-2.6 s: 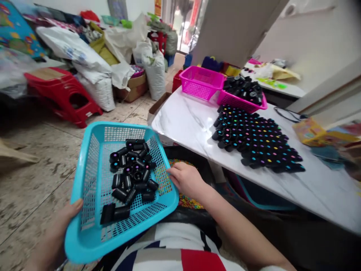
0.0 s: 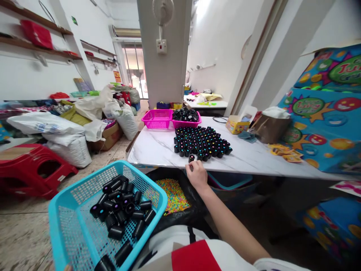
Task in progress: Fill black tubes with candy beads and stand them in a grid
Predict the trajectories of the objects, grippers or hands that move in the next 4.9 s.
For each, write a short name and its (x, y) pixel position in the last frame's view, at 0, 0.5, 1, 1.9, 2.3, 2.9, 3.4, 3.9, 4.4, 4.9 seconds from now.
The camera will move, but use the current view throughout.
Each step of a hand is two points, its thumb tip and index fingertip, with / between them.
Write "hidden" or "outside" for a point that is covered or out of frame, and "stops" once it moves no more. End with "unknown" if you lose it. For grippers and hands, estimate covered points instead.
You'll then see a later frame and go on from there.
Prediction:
blue plastic basket: hidden (112, 227) (104, 233) (106, 225) (106, 222) (106, 222) (108, 222) stops
black tube: hidden hidden (126, 228) (176, 200) (172, 199) (171, 204) (174, 193) (172, 203) (172, 199) (176, 187)
right hand: (188, 164)/(188, 166) (171, 176)/(169, 174) (128, 232)/(128, 220) (177, 197)/(171, 196) (175, 204)/(173, 199) (175, 202)/(168, 205) (177, 197)/(171, 191) (175, 200)/(170, 203) (174, 204)/(170, 197) (178, 191)/(175, 183)

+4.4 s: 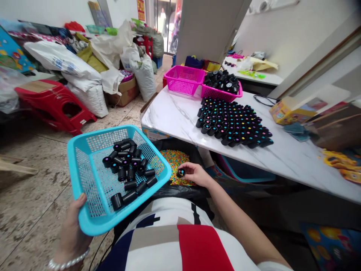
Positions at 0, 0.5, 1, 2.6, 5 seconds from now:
blue plastic basket: (117, 176) (116, 177) (107, 173) (110, 176) hidden
black tube: (181, 172) (190, 164) (178, 173) (215, 145) hidden
left hand: (92, 192)/(94, 184) (94, 191)/(95, 186) (81, 191)/(85, 183) (90, 191)/(88, 182) unknown
right hand: (182, 178)/(179, 170) (191, 168)/(190, 160) (182, 173)/(177, 174) (209, 145)/(209, 143) (200, 138)/(201, 140)

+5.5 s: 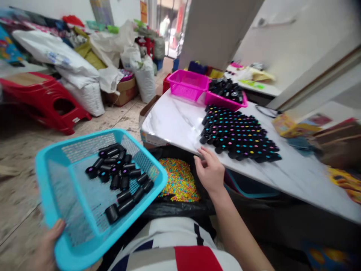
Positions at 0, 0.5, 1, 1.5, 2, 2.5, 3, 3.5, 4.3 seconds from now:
blue plastic basket: hidden (112, 191) (102, 191) (100, 190) (101, 189) (102, 191) (103, 191) (104, 189) (105, 192)
black tube: hidden (148, 184) (179, 169) (177, 182) (179, 180) (183, 184) (185, 179) (185, 180) (187, 170)
right hand: (197, 158)/(196, 150) (156, 193)/(154, 195) (177, 171)/(178, 168) (182, 187)/(172, 180) (179, 184)/(178, 183) (184, 188)/(179, 181) (190, 180)/(183, 177) (189, 182)/(183, 178) (194, 173)/(189, 165)

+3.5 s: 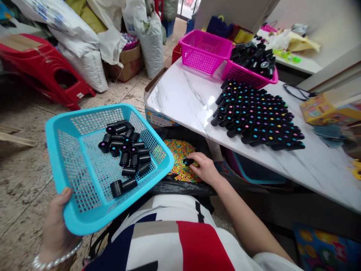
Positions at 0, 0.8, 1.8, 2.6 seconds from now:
blue plastic basket: (107, 164) (109, 167) (107, 167) (114, 167)
black tube: (188, 161) (192, 152) (210, 138) hidden
left hand: (78, 184)/(82, 178) (83, 187)/(82, 178) (87, 183)/(81, 173) (78, 189)/(89, 179)
right hand: (192, 164)/(186, 159) (199, 155)/(195, 147) (208, 135)/(209, 130) (147, 175)/(142, 170)

